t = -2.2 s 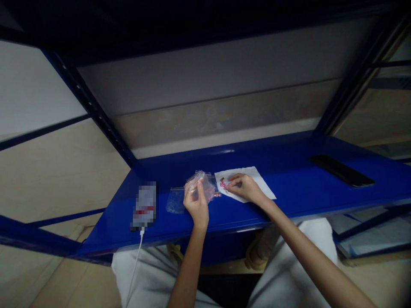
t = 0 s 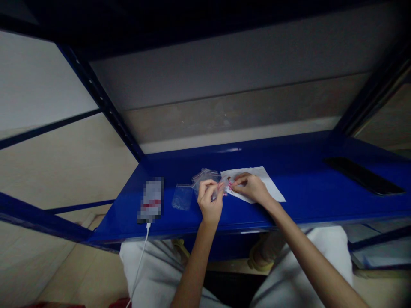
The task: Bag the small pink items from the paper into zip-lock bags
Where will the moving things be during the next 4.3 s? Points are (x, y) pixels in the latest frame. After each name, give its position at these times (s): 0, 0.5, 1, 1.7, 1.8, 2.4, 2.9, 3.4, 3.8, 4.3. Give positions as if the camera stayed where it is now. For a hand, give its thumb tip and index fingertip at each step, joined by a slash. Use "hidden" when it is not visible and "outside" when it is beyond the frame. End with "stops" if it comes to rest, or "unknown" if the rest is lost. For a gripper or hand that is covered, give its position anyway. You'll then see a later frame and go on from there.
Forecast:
left hand: (222, 185)/(223, 186) (223, 187)/(226, 187) (217, 182)/(221, 179) (216, 182)/(215, 187) (218, 183)/(216, 188) (227, 189)/(226, 188) (228, 191)/(231, 189) (224, 189)/(228, 180) (216, 183)/(221, 185) (228, 189)/(226, 191)
right hand: (231, 187)/(233, 186) (230, 182)/(230, 181) (242, 166)/(235, 167) (237, 186)/(236, 185) (236, 184)/(236, 185) (233, 180)/(234, 181) (232, 188)/(231, 188) (238, 182)/(231, 183) (234, 185)/(235, 187) (239, 181)/(238, 182)

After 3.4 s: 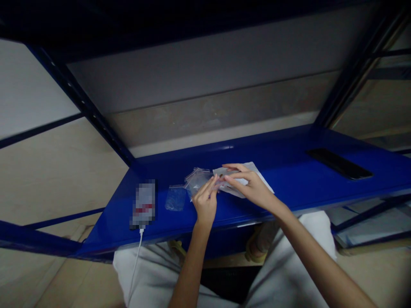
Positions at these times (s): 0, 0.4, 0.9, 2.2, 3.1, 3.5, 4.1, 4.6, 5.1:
clear zip-lock bag with pink items: (215, 185) (213, 191) (216, 192) (209, 187) (215, 190) (213, 186) (223, 196) (227, 203) (228, 204)
left hand: (215, 186)/(219, 177) (207, 181)/(213, 182) (219, 186)/(218, 188) (212, 181)/(214, 181) (222, 186)/(223, 183) (213, 182)/(218, 179) (219, 185)/(218, 182) (222, 187)/(224, 192) (224, 188)/(226, 189)
right hand: (227, 178)/(221, 180) (226, 182)/(227, 183) (229, 178)/(229, 178) (232, 183)/(231, 180) (225, 183)/(217, 171) (217, 171)/(212, 165) (226, 184)/(224, 180) (228, 187)/(227, 190) (230, 187)/(229, 189)

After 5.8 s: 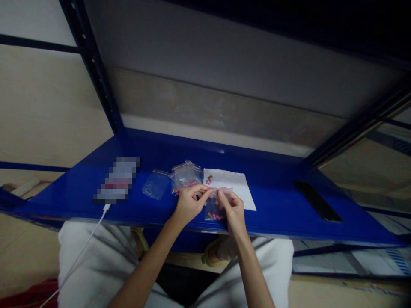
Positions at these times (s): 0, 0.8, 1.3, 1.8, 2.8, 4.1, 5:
clear zip-lock bag with pink items: (215, 205) (215, 209) (211, 207) (214, 198) (211, 195) (209, 204) (210, 203)
right hand: (219, 192)/(215, 193) (218, 194)/(219, 200) (220, 192)/(217, 197) (222, 191)/(226, 184) (219, 186)/(215, 185) (217, 191)/(213, 198) (218, 188)/(216, 198)

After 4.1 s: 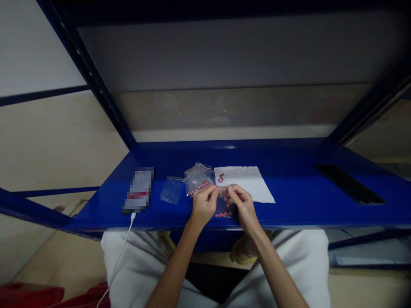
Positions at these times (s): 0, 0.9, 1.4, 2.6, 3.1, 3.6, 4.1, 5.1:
clear zip-lock bag with pink items: (223, 203) (224, 201) (217, 182) (199, 179) stops
clear zip-lock bag: (171, 190) (171, 190) (171, 190) (212, 223) (226, 201) (231, 209) (230, 206) (223, 202)
left hand: (219, 188)/(222, 198) (218, 190)/(223, 196) (192, 191)/(190, 181) (201, 218)/(206, 227) (215, 195)/(210, 192) (233, 197)/(229, 209) (233, 199)/(227, 211) (219, 204)/(218, 219)
right hand: (228, 189)/(226, 196) (229, 186)/(229, 195) (222, 173)/(220, 173) (221, 209)/(215, 204) (231, 205)/(226, 198) (231, 205)/(229, 203) (230, 204)/(227, 205) (236, 198)/(236, 199)

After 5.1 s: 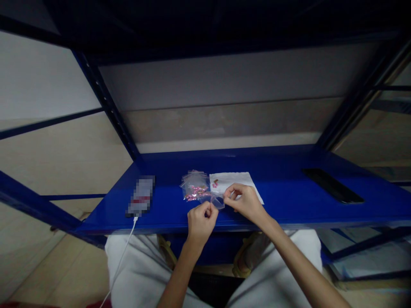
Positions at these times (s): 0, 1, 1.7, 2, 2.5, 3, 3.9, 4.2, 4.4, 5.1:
clear zip-lock bag: (213, 202) (221, 207) (207, 199) (204, 199) (211, 201) (212, 199) (213, 204) (203, 197) (189, 198) (201, 210)
left hand: (211, 205)/(211, 218) (225, 215)/(222, 190) (218, 202)/(213, 185) (209, 194)/(210, 186) (216, 199)/(217, 187) (218, 200)/(215, 186) (219, 204)/(220, 192) (209, 194)/(212, 186) (199, 190)/(202, 187) (208, 195)/(207, 193)
right hand: (226, 199)/(226, 199) (218, 204)/(218, 210) (218, 186)/(216, 184) (216, 183)/(217, 184) (218, 185)/(219, 185) (219, 196)/(221, 197) (215, 200)/(213, 202) (225, 185)/(222, 189) (221, 190)/(221, 183) (218, 185)/(218, 185)

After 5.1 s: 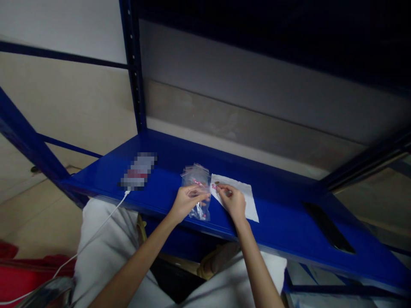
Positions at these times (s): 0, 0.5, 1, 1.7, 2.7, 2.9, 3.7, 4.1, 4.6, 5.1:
clear zip-lock bag: (200, 207) (204, 213) (206, 205) (207, 213) (203, 205) (202, 210) (203, 214) (201, 206) (201, 203) (204, 211)
left hand: (210, 195)/(209, 192) (218, 204)/(214, 205) (212, 194)/(213, 197) (214, 206)/(216, 204) (210, 195)/(208, 195) (213, 199)/(208, 201) (214, 203)/(212, 204) (209, 194)/(208, 198) (208, 190)/(207, 193) (212, 197)/(212, 201)
right hand: (219, 187)/(218, 187) (219, 188)/(219, 189) (225, 186)/(223, 187) (211, 201)/(210, 204) (217, 185)/(218, 186) (210, 190)/(209, 188) (207, 201)/(205, 206) (223, 182)/(220, 180) (216, 184)/(216, 184) (214, 197)/(211, 193)

